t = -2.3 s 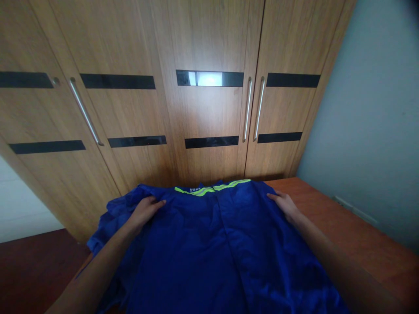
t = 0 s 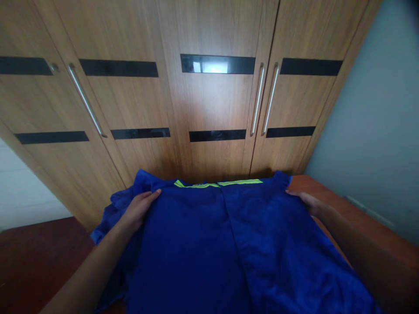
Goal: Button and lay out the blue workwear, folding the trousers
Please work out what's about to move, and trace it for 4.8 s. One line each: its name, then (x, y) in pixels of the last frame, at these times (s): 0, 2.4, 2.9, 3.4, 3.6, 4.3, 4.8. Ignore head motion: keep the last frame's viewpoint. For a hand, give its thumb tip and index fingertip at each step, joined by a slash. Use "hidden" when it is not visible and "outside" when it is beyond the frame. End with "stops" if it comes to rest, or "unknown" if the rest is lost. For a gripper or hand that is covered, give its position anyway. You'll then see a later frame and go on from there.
blue work shirt with reflective stripes: (236, 244) hidden hidden (230, 242) (232, 233) (238, 238) (243, 250)

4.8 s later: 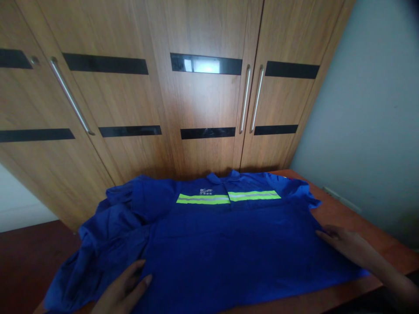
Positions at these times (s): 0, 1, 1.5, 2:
right hand: (318, 231)/(321, 237) (336, 245)/(333, 244) (344, 252)/(339, 251) (309, 242)/(306, 228)

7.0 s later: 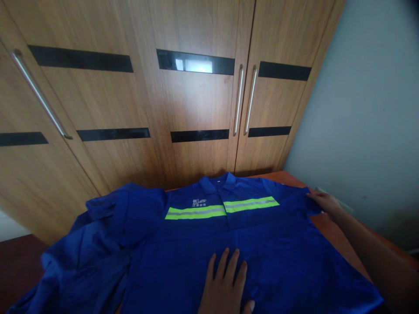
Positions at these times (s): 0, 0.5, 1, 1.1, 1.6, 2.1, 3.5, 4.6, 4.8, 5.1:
left hand: (246, 301)/(247, 263) (246, 303)/(247, 264) (239, 286)/(247, 264) (242, 289)/(247, 263) (248, 303)/(248, 264) (248, 302)/(247, 264) (130, 202)/(121, 198) (196, 206)/(195, 205) (195, 220)/(195, 212) (197, 234)/(196, 218)
right hand: (305, 196)/(308, 199) (309, 199)/(307, 202) (299, 186)/(295, 195) (298, 182)/(294, 191) (271, 230)/(265, 212) (263, 210)/(260, 198) (252, 207)/(254, 198) stops

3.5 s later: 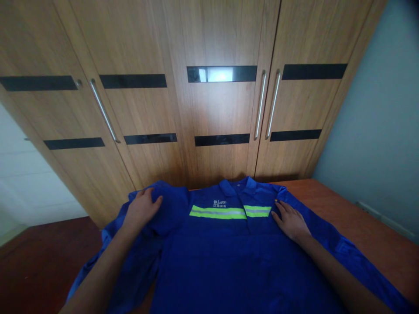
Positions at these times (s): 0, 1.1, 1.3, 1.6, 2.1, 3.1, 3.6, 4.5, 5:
blue work shirt with reflective stripes: (245, 249) (250, 248) (250, 249) (250, 249) (251, 249) (252, 250) (249, 240) (250, 233) (264, 268)
left hand: (162, 195)/(155, 191) (217, 205)/(216, 204) (216, 218)/(216, 211) (218, 232)/(216, 216) (208, 232)/(207, 217) (204, 213)/(202, 204) (197, 194)/(194, 194) (203, 175)/(199, 173) (174, 277)/(193, 273)
right hand: (274, 213)/(276, 204) (274, 210)/(276, 202) (274, 210)/(276, 202) (274, 211)/(276, 202) (275, 211)/(276, 202) (303, 209)/(302, 204) unknown

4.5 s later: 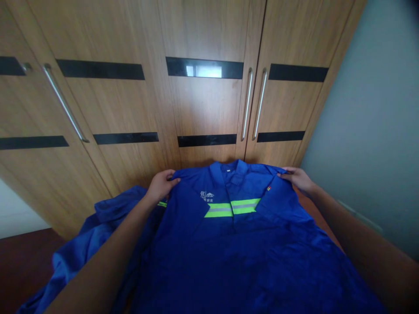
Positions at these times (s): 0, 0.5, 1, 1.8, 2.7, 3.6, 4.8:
blue work shirt with reflective stripes: (236, 244) (250, 286) (248, 298) (248, 298) (245, 290) (249, 293) (251, 287)
left hand: (184, 181)/(181, 179) (142, 312)/(167, 304) outside/(167, 284) (168, 288)/(174, 259) (168, 270)/(171, 250) outside/(227, 310) outside/(244, 264)
right hand: (277, 175)/(276, 173) (348, 262)/(334, 254) (357, 274)/(335, 253) (326, 251)/(320, 244) (315, 232)/(309, 232) outside (271, 294)/(261, 257)

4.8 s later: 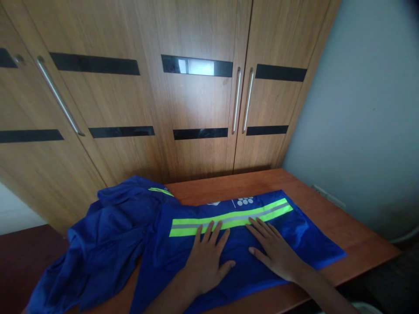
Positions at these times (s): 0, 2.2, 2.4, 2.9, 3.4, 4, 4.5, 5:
blue work shirt with reflective stripes: (237, 246) (237, 247) (248, 245) (266, 243) (259, 238) (258, 235) (258, 244) (243, 250)
left hand: (233, 263)/(232, 230) (139, 267)/(141, 252) (156, 261)/(158, 246) (206, 241)/(209, 227) outside/(296, 266) (303, 289)/(295, 255) unknown
right hand: (252, 250)/(246, 226) (304, 205)/(293, 208) (311, 204)/(301, 199) (324, 185)/(315, 184) (303, 175)/(297, 174) (276, 180)/(267, 171) (242, 201)/(236, 178) (227, 212)/(219, 193)

